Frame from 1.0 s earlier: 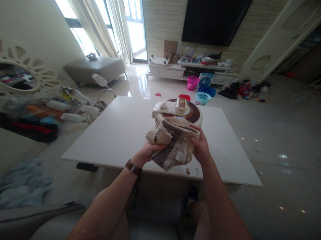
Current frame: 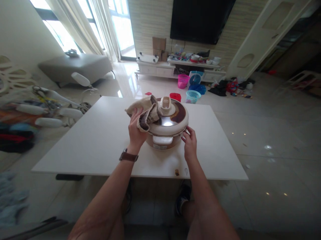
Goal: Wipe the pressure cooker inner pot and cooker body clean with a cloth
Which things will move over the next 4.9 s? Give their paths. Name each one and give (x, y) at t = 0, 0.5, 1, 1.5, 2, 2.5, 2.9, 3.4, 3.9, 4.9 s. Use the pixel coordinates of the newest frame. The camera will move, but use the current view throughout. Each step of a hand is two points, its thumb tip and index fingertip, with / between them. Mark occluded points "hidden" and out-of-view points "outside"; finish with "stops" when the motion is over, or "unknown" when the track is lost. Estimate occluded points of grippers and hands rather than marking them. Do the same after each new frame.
beige and brown patterned cloth: (144, 112) (147, 114) (163, 122) (157, 116) (142, 121) (149, 128) (141, 120) (150, 144) (142, 135) (139, 130)
left hand: (150, 122)/(149, 111) (151, 125)/(150, 116) (164, 136)/(166, 128) (160, 131)/(161, 122) (148, 134)/(142, 124) (155, 140)/(151, 129) (147, 127)/(141, 121) (156, 147)/(156, 146) (148, 138)/(148, 137) (144, 134)/(143, 131)
right hand: (184, 132)/(186, 127) (183, 132)/(186, 128) (184, 132)/(186, 128) (184, 132)/(185, 129) (185, 132)/(185, 129) (178, 134)/(176, 140) (167, 134)/(167, 142) (166, 133)/(166, 140) stops

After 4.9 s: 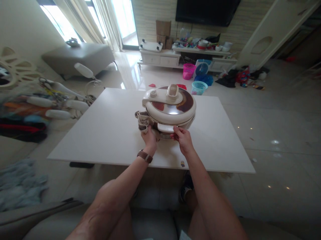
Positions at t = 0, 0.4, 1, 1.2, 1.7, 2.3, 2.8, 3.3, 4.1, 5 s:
beige and brown patterned cloth: (144, 122) (151, 128) (159, 105) (143, 106) (156, 106) (166, 119) (144, 118) (140, 124) (153, 132) (132, 122)
cream and brown pressure cooker: (170, 113) (170, 113) (173, 113) (171, 112) (174, 113) (171, 110) (169, 112) (165, 111) (165, 112) (158, 112)
left hand: (150, 125)/(148, 122) (158, 131)/(156, 128) (163, 119)/(162, 110) (149, 113)/(144, 106) (159, 119)/(160, 109) (166, 133)/(171, 126) (149, 121)/(148, 119) (145, 125)/(144, 123) (159, 125)/(149, 124) (138, 118)/(136, 117)
right hand: (173, 124)/(172, 131) (173, 125)/(173, 132) (173, 125)/(173, 132) (173, 125)/(173, 133) (172, 125)/(173, 133) (182, 127)/(178, 130) (176, 127)/(176, 132) (169, 125)/(167, 133) (191, 123)/(192, 124) (188, 121)/(188, 120)

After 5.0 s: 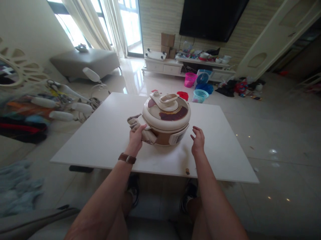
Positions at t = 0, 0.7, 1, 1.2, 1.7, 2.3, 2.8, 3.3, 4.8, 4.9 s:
beige and brown patterned cloth: (140, 128) (138, 125) (138, 124) (140, 122) (142, 114) (166, 109) (157, 109) (168, 110) (171, 114) (169, 113)
cream and brown pressure cooker: (167, 119) (165, 118) (167, 120) (169, 119) (172, 118) (180, 121) stops
left hand: (147, 124)/(143, 122) (142, 120)/(139, 118) (143, 119)/(141, 117) (145, 118)/(143, 116) (150, 122)/(146, 117) (163, 125)/(165, 115) (160, 118)/(159, 115) (171, 124)/(170, 112) (172, 126)/(173, 116) (172, 126)/(173, 115)
right hand: (194, 129)/(193, 128) (184, 131)/(184, 129) (184, 135)/(186, 133) (184, 139)/(186, 136) (180, 141)/(184, 135) (191, 135)/(191, 134) (196, 134)/(195, 133) (197, 135)/(195, 134) (190, 134)/(187, 129) (190, 134)/(186, 129)

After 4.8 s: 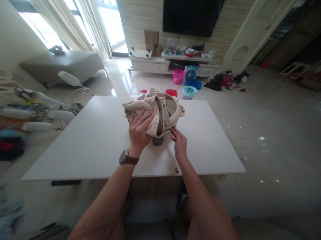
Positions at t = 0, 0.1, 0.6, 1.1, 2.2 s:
beige and brown patterned cloth: (150, 114) (149, 113) (120, 109) (148, 112) (133, 115)
left hand: (153, 126)/(154, 115) (153, 126)/(153, 114) (131, 118)/(128, 114) (148, 123)/(148, 112) (138, 125)/(130, 116)

